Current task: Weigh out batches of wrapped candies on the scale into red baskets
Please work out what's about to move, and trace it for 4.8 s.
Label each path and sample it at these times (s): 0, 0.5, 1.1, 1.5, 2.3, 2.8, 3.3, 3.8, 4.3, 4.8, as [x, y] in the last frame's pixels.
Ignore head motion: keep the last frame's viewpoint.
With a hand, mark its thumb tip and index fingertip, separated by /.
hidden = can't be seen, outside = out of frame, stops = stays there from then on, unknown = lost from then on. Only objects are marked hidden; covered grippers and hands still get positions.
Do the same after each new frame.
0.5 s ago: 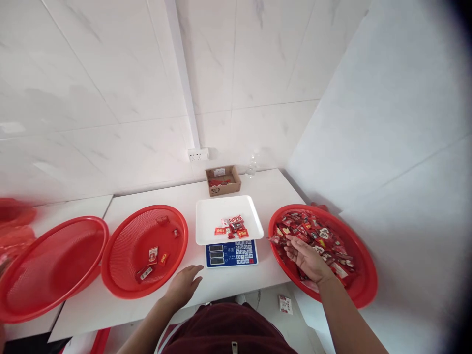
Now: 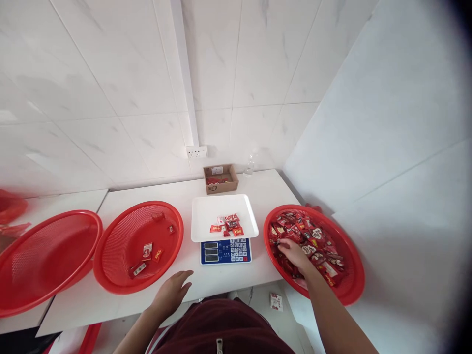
left hand: [188, 282]/[194, 273] [193, 281]/[199, 272] [195, 286]/[201, 274] [193, 289]/[199, 276] [184, 297]/[191, 281] [184, 291]/[191, 278] [181, 275]/[189, 266] [160, 287]/[168, 278] [163, 279]/[170, 272] [171, 272]/[177, 267]
right hand: [280, 246]/[276, 243] [299, 255]/[291, 246] [286, 266]/[283, 262] [260, 231]/[261, 230] [215, 229]/[215, 219] [225, 221]/[225, 219] [232, 234]/[236, 221] [210, 225]/[215, 218] [231, 228]/[233, 216] [227, 222]/[232, 212]

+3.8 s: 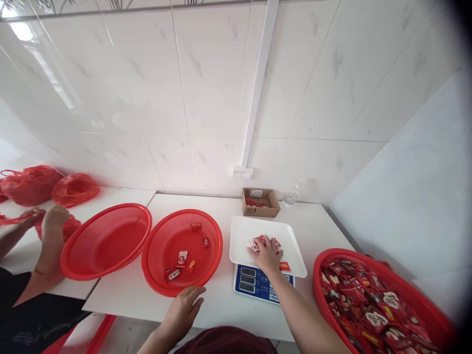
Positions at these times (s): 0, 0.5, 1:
left hand: [201, 298]/[207, 291] [204, 290]/[210, 285] [213, 284]/[217, 281]
right hand: [250, 247]/[254, 240] [274, 257]/[276, 243] [270, 248]/[275, 239]

